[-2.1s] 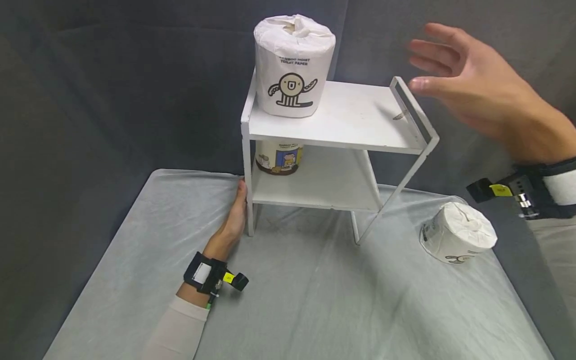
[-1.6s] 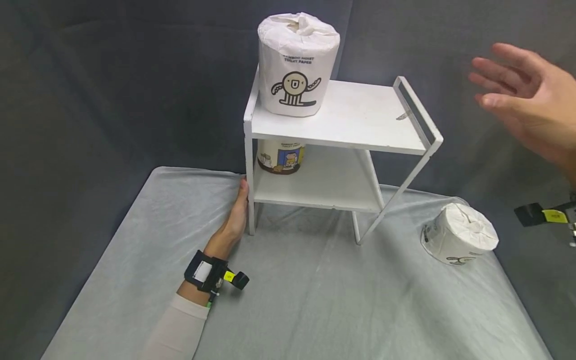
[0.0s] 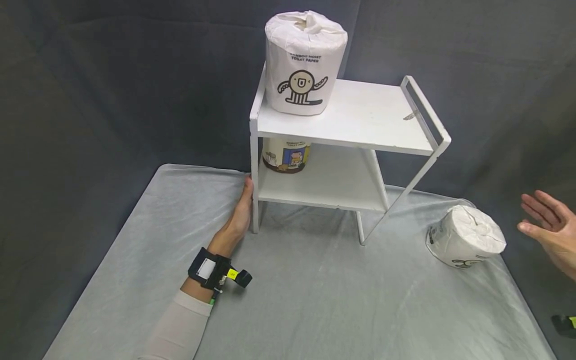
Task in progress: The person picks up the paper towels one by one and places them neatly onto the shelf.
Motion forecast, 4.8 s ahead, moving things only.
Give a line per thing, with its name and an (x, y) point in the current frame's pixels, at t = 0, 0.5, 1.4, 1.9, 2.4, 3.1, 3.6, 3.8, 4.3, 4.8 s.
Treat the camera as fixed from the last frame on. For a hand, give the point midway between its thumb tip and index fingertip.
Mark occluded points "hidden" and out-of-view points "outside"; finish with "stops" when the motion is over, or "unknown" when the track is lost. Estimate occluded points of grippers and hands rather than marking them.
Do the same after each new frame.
right hand: (512, 208) (501, 233) unknown

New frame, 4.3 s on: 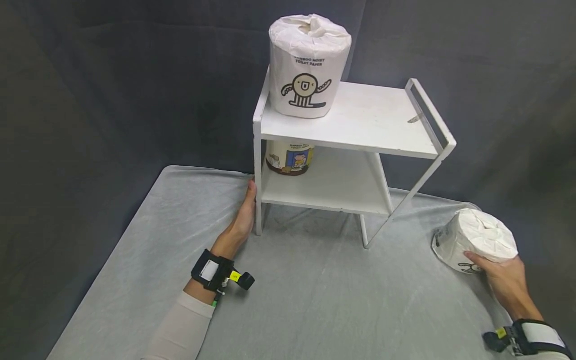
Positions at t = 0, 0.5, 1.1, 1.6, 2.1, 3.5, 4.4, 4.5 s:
white paper-wrapped toilet roll with cartoon print: (474, 241) (474, 243) (472, 247) (473, 253) (470, 258) (445, 261) (450, 233) (451, 227)
right hand: (471, 243) (470, 246) (469, 249) (469, 256) (464, 263) (447, 269) (449, 240) (449, 235)

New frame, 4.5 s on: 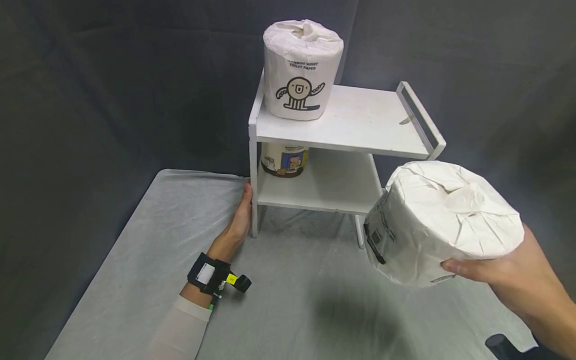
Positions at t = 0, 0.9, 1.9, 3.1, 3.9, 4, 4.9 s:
white paper-wrapped toilet roll with cartoon print: (441, 223) (439, 164) (419, 114) (387, 87) (383, 78) stops
right hand: (440, 232) (432, 171) (413, 124) (376, 96) (371, 88) (371, 88) (381, 84)

